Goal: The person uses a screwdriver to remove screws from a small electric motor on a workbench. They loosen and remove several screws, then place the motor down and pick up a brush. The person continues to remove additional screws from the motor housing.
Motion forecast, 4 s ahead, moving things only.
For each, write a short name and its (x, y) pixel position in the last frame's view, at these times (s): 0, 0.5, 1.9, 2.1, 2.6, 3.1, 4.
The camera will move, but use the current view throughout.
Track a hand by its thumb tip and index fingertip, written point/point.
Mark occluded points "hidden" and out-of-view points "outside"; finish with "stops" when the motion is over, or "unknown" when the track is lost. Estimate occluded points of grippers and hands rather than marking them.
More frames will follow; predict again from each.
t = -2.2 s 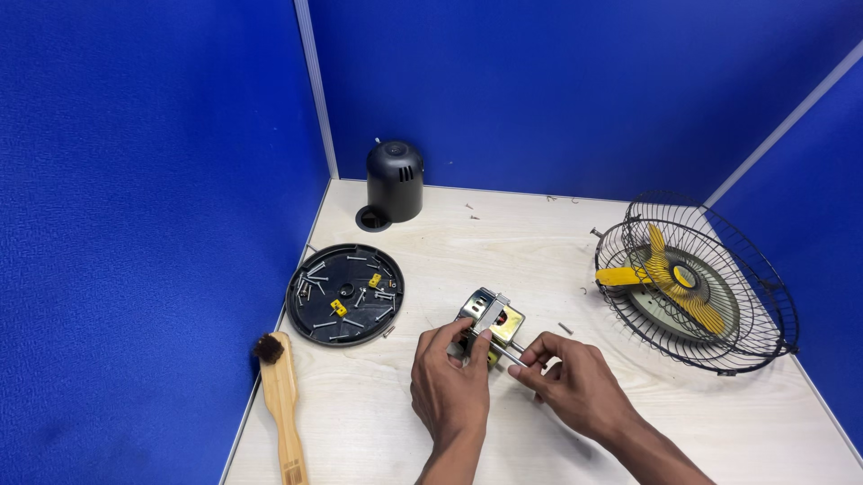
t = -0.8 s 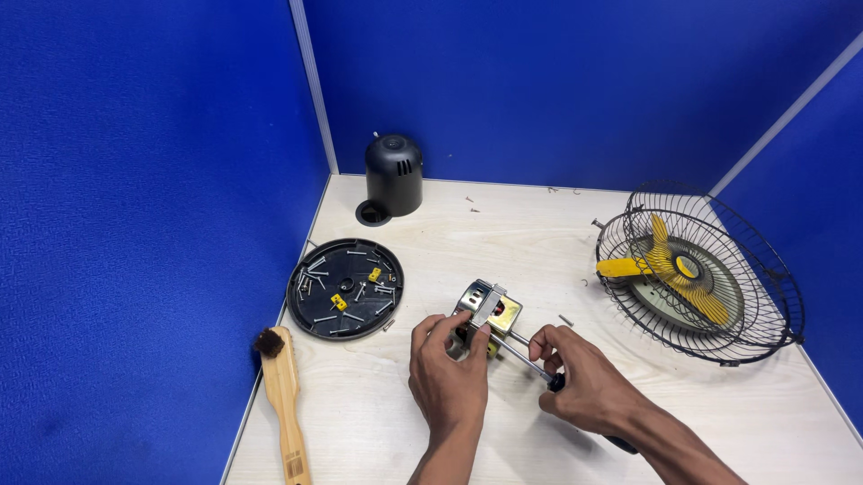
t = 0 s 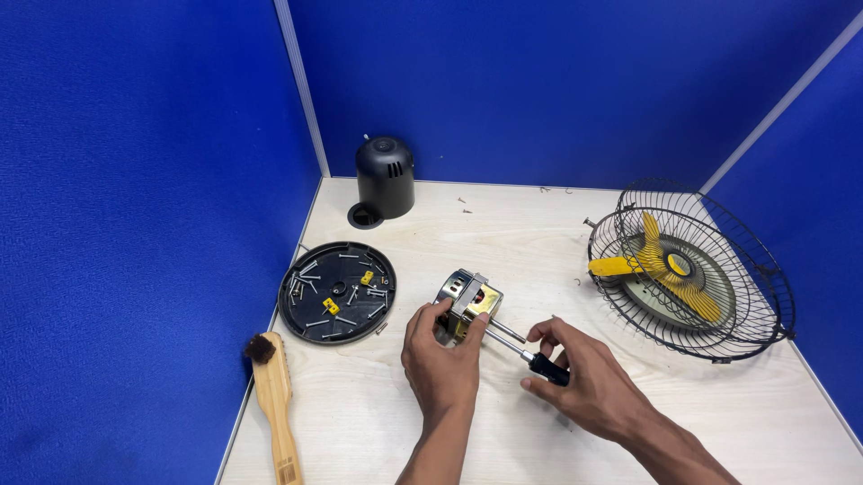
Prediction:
right hand: (523, 381)/(531, 348) (524, 360)/(519, 339) (526, 368)/(538, 363) (532, 362)/(535, 369) (530, 369)/(537, 379) (523, 378)/(543, 370) (526, 377)/(543, 369)

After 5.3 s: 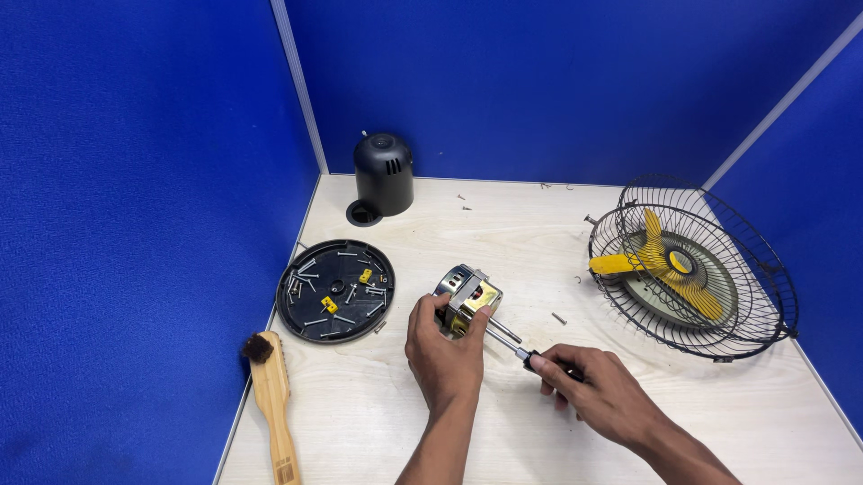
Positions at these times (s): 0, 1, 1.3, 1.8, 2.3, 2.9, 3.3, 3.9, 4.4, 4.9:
right hand: (531, 364)/(544, 391) (527, 356)/(542, 390) (530, 373)/(544, 374) (529, 368)/(540, 381) (526, 368)/(543, 385) (529, 361)/(537, 382) (531, 359)/(537, 380) (533, 371)/(548, 381) (532, 356)/(545, 390) (534, 375)/(554, 370)

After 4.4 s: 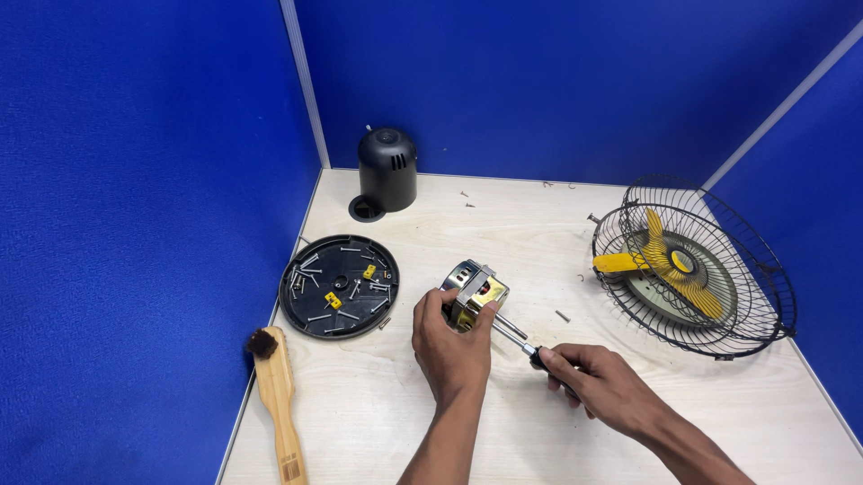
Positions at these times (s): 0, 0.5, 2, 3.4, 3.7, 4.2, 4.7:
right hand: (537, 354)/(548, 387) (538, 373)/(557, 368) (540, 352)/(545, 387) (539, 356)/(547, 388) (527, 370)/(553, 366) (531, 361)/(546, 372) (529, 376)/(553, 363)

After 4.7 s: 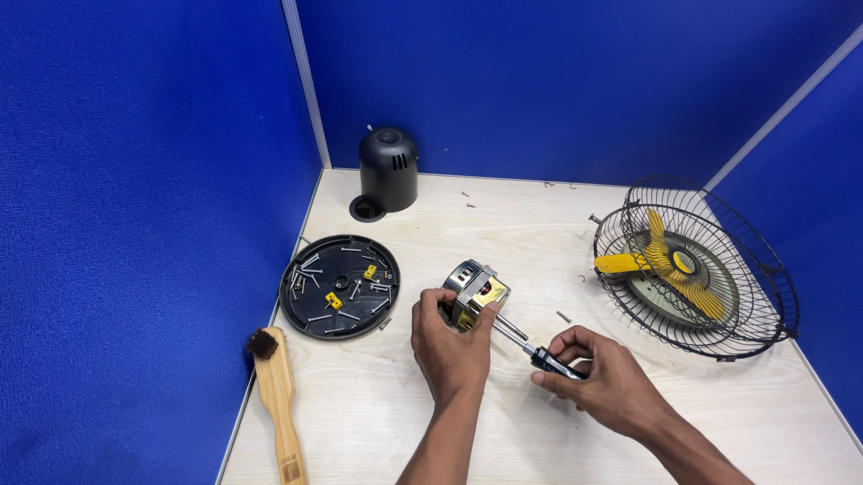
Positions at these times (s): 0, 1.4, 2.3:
right hand: (529, 377)/(553, 364) (532, 362)/(544, 377) (531, 364)/(544, 379)

